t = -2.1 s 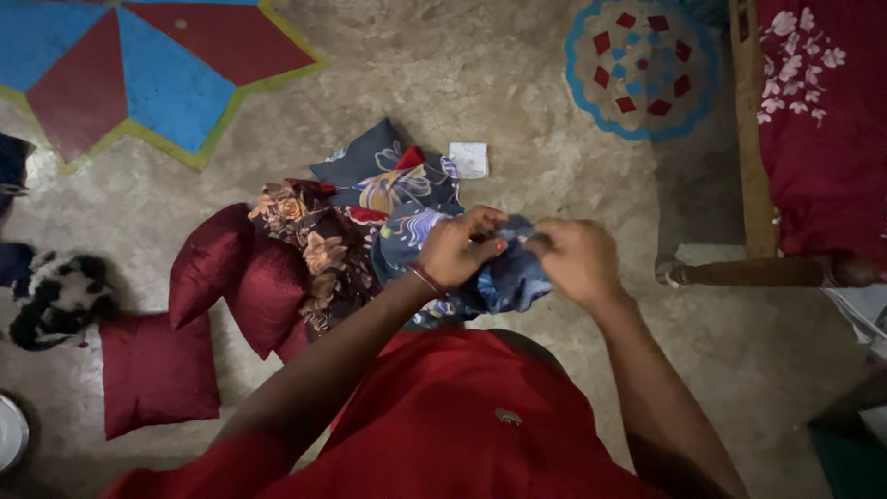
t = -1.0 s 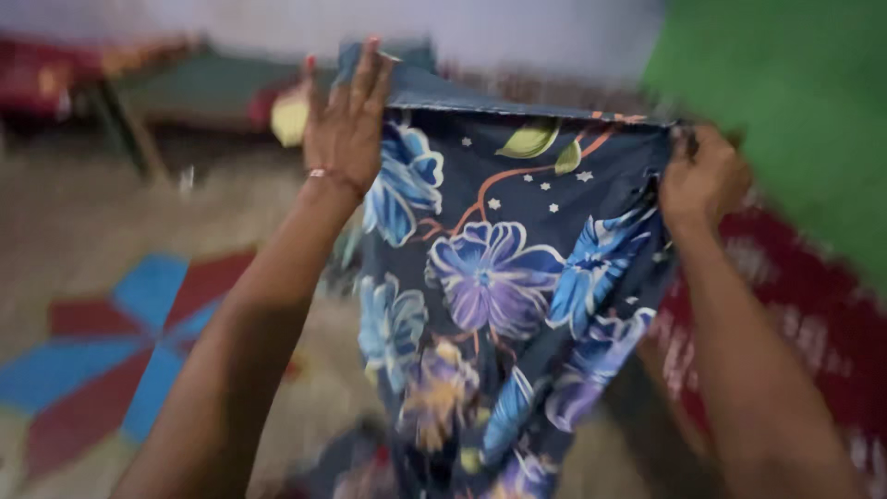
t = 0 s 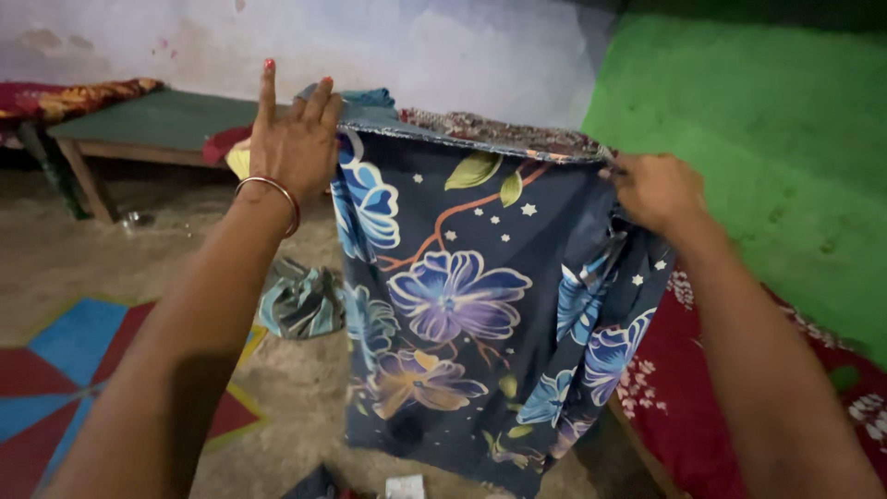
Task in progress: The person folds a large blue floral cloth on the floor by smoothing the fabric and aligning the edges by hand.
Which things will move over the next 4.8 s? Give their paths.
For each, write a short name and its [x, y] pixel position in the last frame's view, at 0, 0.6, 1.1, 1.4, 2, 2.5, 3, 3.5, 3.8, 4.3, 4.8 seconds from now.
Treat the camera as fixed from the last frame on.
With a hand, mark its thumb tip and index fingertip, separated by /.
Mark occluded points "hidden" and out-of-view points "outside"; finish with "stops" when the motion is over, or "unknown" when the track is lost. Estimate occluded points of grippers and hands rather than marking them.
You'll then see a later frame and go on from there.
large blue floral cloth: [485, 302] [473, 399] [453, 472] outside outside outside outside outside outside outside outside
left hand: [330, 132]/[332, 91] [248, 182]/[237, 152] [452, 295]/[446, 266] [505, 365]/[498, 373] [470, 420]/[468, 430] [466, 430]/[459, 411] [463, 431]/[460, 429] [458, 432]/[460, 440] [425, 455]/[424, 458] outside outside
right hand: [612, 176]/[612, 171] [722, 201]/[739, 222] [652, 207]/[607, 241] [557, 284]/[527, 297] [495, 425]/[498, 414] [483, 436]/[492, 439] [465, 455]/[476, 429] [459, 456]/[467, 441] outside outside outside

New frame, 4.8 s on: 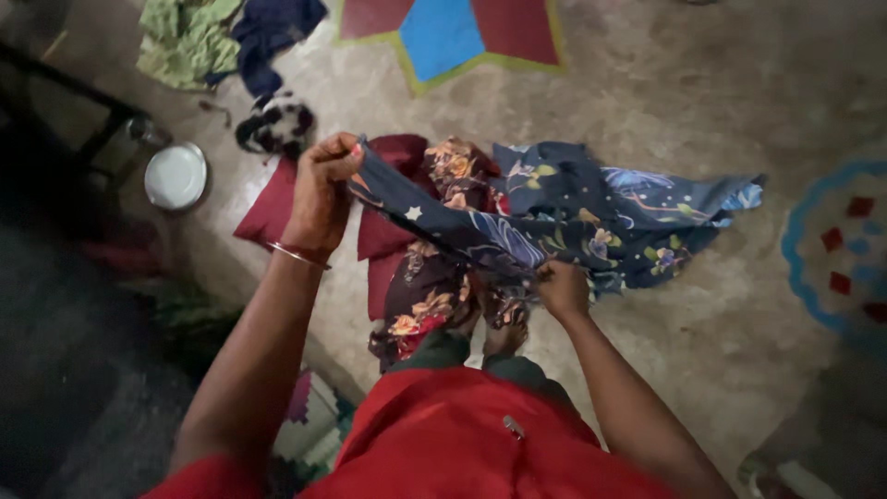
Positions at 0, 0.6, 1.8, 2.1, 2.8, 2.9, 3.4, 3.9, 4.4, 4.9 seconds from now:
large blue floral cloth: [554, 225] [529, 221] [562, 219] [560, 214] [543, 223] [543, 224] [542, 220] [534, 214] [505, 214] [523, 211]
left hand: [360, 156]/[360, 156] [261, 164]/[258, 166] [459, 248]/[453, 234] [458, 247]/[451, 235] [465, 216]/[454, 209] [471, 211]/[459, 204] [471, 208]/[455, 200] [471, 226]/[458, 231] [333, 121]/[326, 131] [406, 203]/[397, 210]
right hand: [534, 282]/[540, 273] [519, 254]/[516, 255] [460, 244]/[481, 229] [486, 236]/[497, 224] [504, 283]/[511, 271] [491, 297]/[503, 278] [467, 243]/[489, 222] [493, 228]/[509, 222] [688, 211]/[742, 167] [576, 306]/[592, 276]

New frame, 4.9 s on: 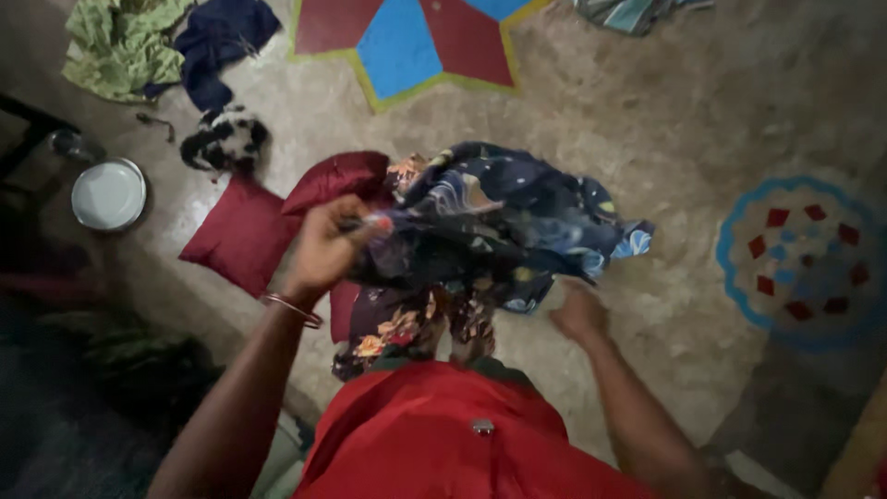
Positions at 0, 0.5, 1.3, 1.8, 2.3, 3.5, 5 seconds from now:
large blue floral cloth: [499, 229] [520, 225] [520, 225] [501, 224] [503, 218] [476, 237] [497, 240]
left hand: [382, 222]/[373, 228] [420, 248]/[408, 255] [426, 238]/[412, 246] [392, 225]/[380, 233] [394, 229]/[382, 236] [351, 225]/[344, 235] [400, 227]/[398, 219]
right hand: [549, 313]/[564, 282] [431, 282]/[441, 257] [437, 253]/[452, 237] [443, 262]/[444, 250] [418, 239]/[426, 235] [531, 209]/[536, 208] [508, 219]/[531, 187]

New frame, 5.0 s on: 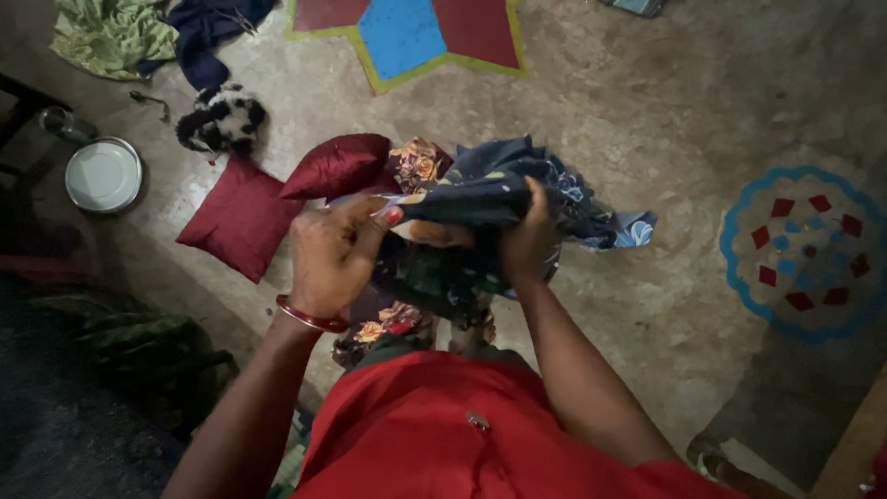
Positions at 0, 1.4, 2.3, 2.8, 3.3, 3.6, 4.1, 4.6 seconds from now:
large blue floral cloth: [492, 222] [556, 253] [525, 230] [519, 248] [506, 193] [510, 185] [528, 167] [507, 178]
left hand: [390, 209]/[388, 202] [543, 200]/[541, 203] [448, 143]/[444, 150] [420, 201]/[414, 205] [328, 73]/[321, 69] [289, 34]/[287, 46] [302, 1]/[300, 11] outside
right hand: [503, 200]/[526, 167] [632, 278]/[635, 262] [588, 314]/[590, 290] [685, 353]/[695, 346] [763, 310]/[776, 309] [787, 307]/[801, 305] outside [726, 260]/[736, 251]

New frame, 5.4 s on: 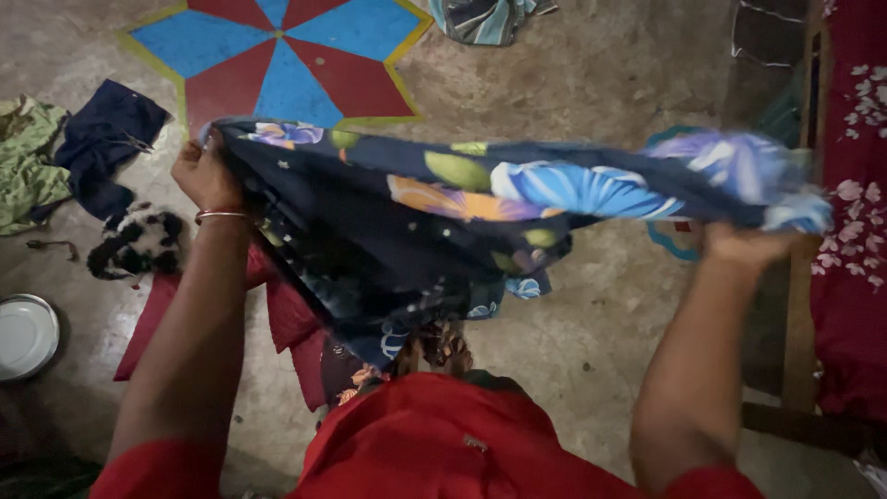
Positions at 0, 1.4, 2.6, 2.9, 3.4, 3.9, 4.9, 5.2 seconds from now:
large blue floral cloth: [437, 222] [411, 259] [471, 234] [487, 221] [477, 220] [449, 234] [443, 230] [450, 211]
left hand: [215, 132]/[215, 137] [403, 336]/[414, 301] [488, 309]/[493, 297] [523, 311]/[535, 294] [520, 309]/[520, 314] [516, 307]/[519, 309] [500, 239]/[504, 237] [488, 251]/[502, 241]
right hand: [807, 192]/[783, 168] [421, 345]/[420, 319] [544, 320]/[534, 318] [528, 316]/[532, 311] [548, 311]/[550, 313] [537, 275]/[537, 274] [512, 255]/[513, 252] [526, 239]/[528, 235]

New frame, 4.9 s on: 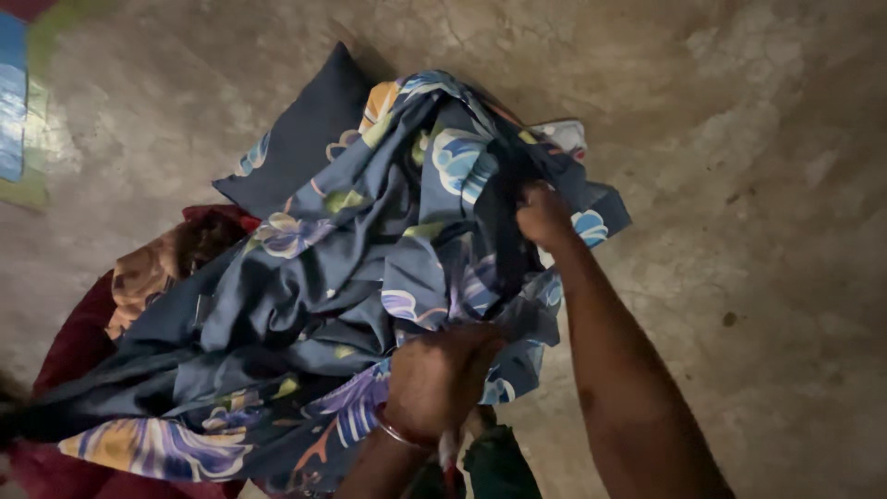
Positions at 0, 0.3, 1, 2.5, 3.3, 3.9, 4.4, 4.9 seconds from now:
large blue floral cloth: [367, 284] [344, 321] outside outside [324, 357] [267, 426] [228, 473] [247, 451]
left hand: [492, 346]/[500, 330] [478, 423]/[502, 367] outside outside [438, 487]/[443, 463] [428, 484]/[425, 461] outside/[389, 498] outside/[381, 493]
right hand: [517, 206]/[515, 196] [547, 263]/[548, 253] outside [612, 397]/[607, 352] [498, 283]/[487, 256] [407, 375]/[382, 346] [398, 486]/[371, 420] [436, 447]/[409, 419]

